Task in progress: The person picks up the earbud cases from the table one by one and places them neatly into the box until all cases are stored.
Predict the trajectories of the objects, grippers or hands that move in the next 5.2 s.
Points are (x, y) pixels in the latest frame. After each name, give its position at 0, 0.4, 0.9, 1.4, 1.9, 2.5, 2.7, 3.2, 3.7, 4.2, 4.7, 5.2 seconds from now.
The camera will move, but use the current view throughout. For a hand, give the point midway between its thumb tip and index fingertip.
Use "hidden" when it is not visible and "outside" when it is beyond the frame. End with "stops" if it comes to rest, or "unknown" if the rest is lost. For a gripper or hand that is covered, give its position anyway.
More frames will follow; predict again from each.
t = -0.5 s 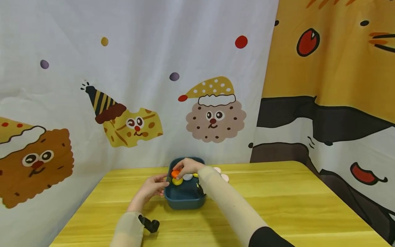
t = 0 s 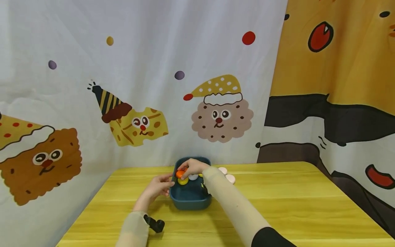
orange earbud case: (180, 174) (181, 180) (184, 189) stops
right hand: (179, 176) (181, 181) (181, 181) (180, 178) (183, 164) (208, 169) (215, 173) (222, 187) (224, 190) (222, 193) stops

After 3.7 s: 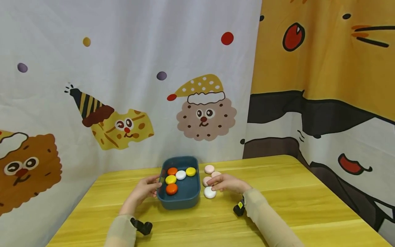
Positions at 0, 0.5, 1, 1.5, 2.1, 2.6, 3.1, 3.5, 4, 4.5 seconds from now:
white earbud case: (210, 193) (210, 193) (209, 192) (209, 192) (210, 192) (210, 189) (214, 182) (213, 175) (208, 168) (204, 166)
right hand: (210, 188) (209, 190) (209, 192) (209, 192) (209, 193) (209, 190) (213, 182) (212, 176) (208, 168) (203, 166)

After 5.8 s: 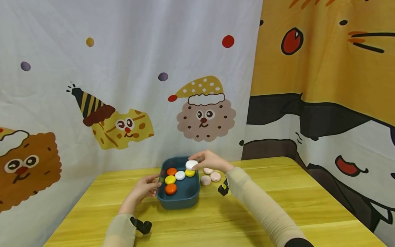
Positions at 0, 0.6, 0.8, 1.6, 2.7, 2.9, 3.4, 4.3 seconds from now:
white earbud case: (192, 165) (184, 170) (181, 171) (174, 181) (169, 195) stops
right hand: (190, 165) (182, 171) (181, 173) (172, 183) (167, 195) (167, 195) (180, 177) (214, 171)

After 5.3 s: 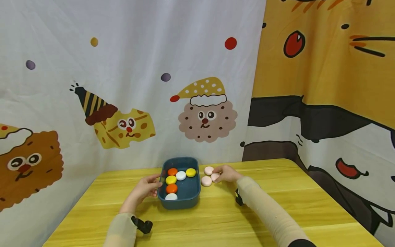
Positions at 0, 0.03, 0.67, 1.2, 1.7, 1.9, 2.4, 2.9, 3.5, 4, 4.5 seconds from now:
pale pink earbud case: (215, 177) (215, 177) (217, 174) (218, 168) (217, 164) (217, 161) (217, 159) (218, 154) (217, 153) (213, 153) (207, 155)
right hand: (214, 178) (214, 179) (217, 175) (218, 169) (217, 164) (217, 162) (216, 160) (218, 154) (217, 153) (213, 154) (207, 156)

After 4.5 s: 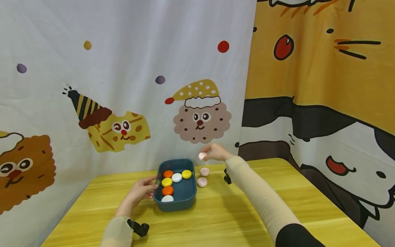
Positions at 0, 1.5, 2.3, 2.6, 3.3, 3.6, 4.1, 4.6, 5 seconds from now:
pale pink earbud case: (202, 156) (184, 163) (177, 167) (175, 169) (175, 174) (176, 175) (175, 173) stops
right hand: (202, 157) (183, 164) (177, 167) (175, 170) (174, 175) stops

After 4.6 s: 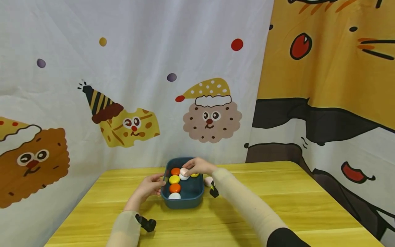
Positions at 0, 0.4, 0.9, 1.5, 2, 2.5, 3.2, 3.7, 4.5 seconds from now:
pale pink earbud case: (185, 172) (184, 170) (183, 170) (184, 171) (184, 173) (188, 182) stops
right hand: (183, 173) (183, 171) (182, 171) (183, 172) (182, 174) (182, 174) (195, 165) (206, 170) (209, 179)

